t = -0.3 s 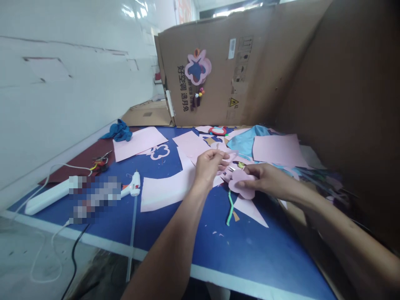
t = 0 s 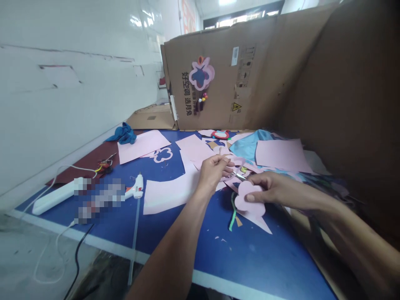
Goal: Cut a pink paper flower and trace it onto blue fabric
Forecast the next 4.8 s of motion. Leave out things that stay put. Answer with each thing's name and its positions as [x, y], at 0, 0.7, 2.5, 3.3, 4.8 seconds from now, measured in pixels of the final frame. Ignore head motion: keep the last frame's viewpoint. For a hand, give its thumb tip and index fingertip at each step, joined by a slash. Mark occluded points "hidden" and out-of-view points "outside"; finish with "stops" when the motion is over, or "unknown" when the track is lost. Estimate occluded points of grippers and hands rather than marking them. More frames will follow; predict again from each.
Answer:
pink paper flower outline: [229, 163] [181, 152] [195, 153] stops
solid pink paper flower: [249, 198] [240, 207] [264, 167] [241, 177] [239, 178]
left hand: [230, 156]/[230, 161] [177, 145]/[176, 146] [191, 137]/[187, 138] [239, 175]/[235, 175] [242, 173]/[236, 177]
right hand: [244, 200]/[244, 201] [234, 209]/[237, 210] [257, 166]/[268, 172] [244, 178]/[253, 182] [240, 178]/[250, 185]

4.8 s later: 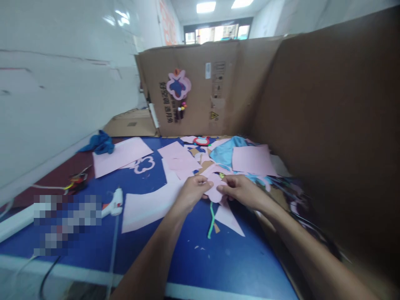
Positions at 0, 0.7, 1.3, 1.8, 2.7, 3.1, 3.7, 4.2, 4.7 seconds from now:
solid pink paper flower: [214, 187] [214, 193] [187, 169] [192, 172] [191, 170] [195, 172] [197, 174] [199, 174] [213, 195]
rectangular pink paper sheet: [253, 160] [253, 160] [250, 159] [238, 148] [216, 129] [218, 136] [222, 148] stops
blue floral satin fabric: [226, 152] [226, 152] [226, 152] [226, 152] [226, 152] [231, 154] [259, 109] [249, 102] [224, 85]
left hand: [217, 183]/[213, 186] [218, 191]/[210, 195] [189, 166]/[186, 165] [193, 169]/[192, 167] [191, 167]/[190, 166] [196, 168]/[195, 167] [198, 169]/[197, 168] [199, 171]/[199, 170] [209, 178]/[206, 173]
right hand: [215, 188]/[224, 193] [210, 195]/[224, 200] [264, 161]/[263, 161] unknown

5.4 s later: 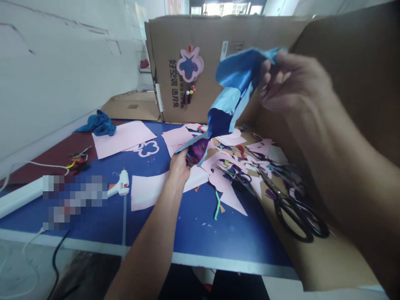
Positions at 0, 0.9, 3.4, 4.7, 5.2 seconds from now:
blue floral satin fabric: [229, 100] [214, 147] [184, 139] [212, 148] [217, 149]
left hand: [192, 146]/[189, 145] [192, 149]/[193, 151] [199, 147]/[209, 153] [201, 161]/[203, 150] [207, 156]/[204, 166]
right hand: [274, 61]/[274, 59] [220, 163]/[214, 161] [217, 134]/[216, 133] [234, 158]/[230, 146] [240, 150]/[244, 161]

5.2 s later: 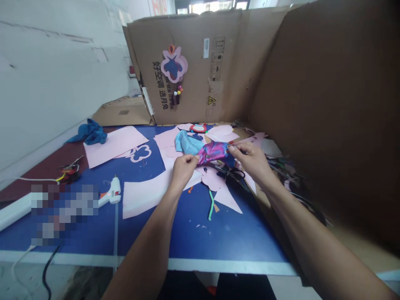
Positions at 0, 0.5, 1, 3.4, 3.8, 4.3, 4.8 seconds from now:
blue floral satin fabric: [201, 149] [201, 149] [200, 142] [159, 119] [172, 126] [170, 120] [174, 120]
left hand: [198, 156]/[196, 167] [197, 154]/[197, 163] [193, 154]/[189, 148] [136, 53]/[153, 65] [112, 86]/[138, 88] [145, 66]/[164, 73] [158, 89]/[171, 89]
right hand: [230, 147]/[234, 158] [230, 146]/[232, 155] [229, 127]/[227, 131] [191, 133]/[192, 131] [219, 127]/[216, 130] [210, 115]/[202, 115] [202, 133]/[196, 126]

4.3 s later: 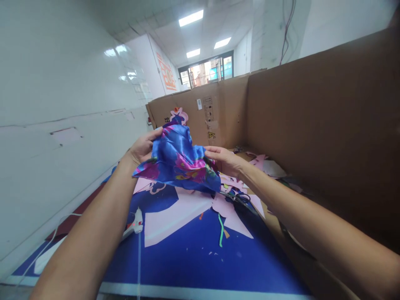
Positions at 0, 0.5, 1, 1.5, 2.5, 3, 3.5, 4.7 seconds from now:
blue floral satin fabric: [179, 160] [181, 160] [183, 165] [187, 179] [194, 174] [201, 164] [193, 169] [181, 158]
left hand: [162, 131]/[173, 132] [170, 142]/[177, 141] [173, 140]/[176, 138] [183, 157]/[185, 158] [181, 157]/[179, 170] [197, 181]/[194, 181] [188, 166]/[195, 167] [161, 145]/[172, 142]
right hand: [203, 155]/[200, 154] [200, 167]/[197, 161] [190, 175]/[201, 173] [192, 165]/[191, 157] [205, 148]/[208, 154] [205, 122]/[208, 129] [199, 137]/[202, 135] [203, 162]/[206, 158]

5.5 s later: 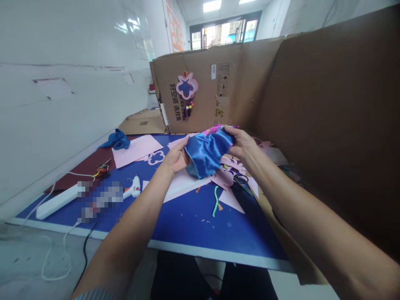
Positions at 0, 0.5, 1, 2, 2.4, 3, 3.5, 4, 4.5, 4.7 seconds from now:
solid pink paper flower: [223, 179] [223, 179] [223, 179] [223, 179] [223, 179] [223, 179] [223, 179] [223, 176] [224, 176] [228, 173]
blue floral satin fabric: [208, 151] [197, 150] [198, 144] [207, 141] [213, 157] stops
left hand: [191, 139]/[198, 141] [182, 140]/[192, 139] [191, 125]/[199, 125] [191, 147]/[197, 142] [190, 156]/[198, 152] [198, 158]/[201, 155] [200, 159]/[203, 154] [196, 156]/[203, 152] stops
right hand: [220, 127]/[224, 126] [214, 122]/[221, 122] [203, 118]/[209, 119] [228, 143]/[234, 147] [227, 174]/[235, 174] [227, 176]/[235, 176] [233, 169]/[239, 176] [223, 177]/[232, 174] [229, 173]/[233, 174] [229, 172]/[237, 173]

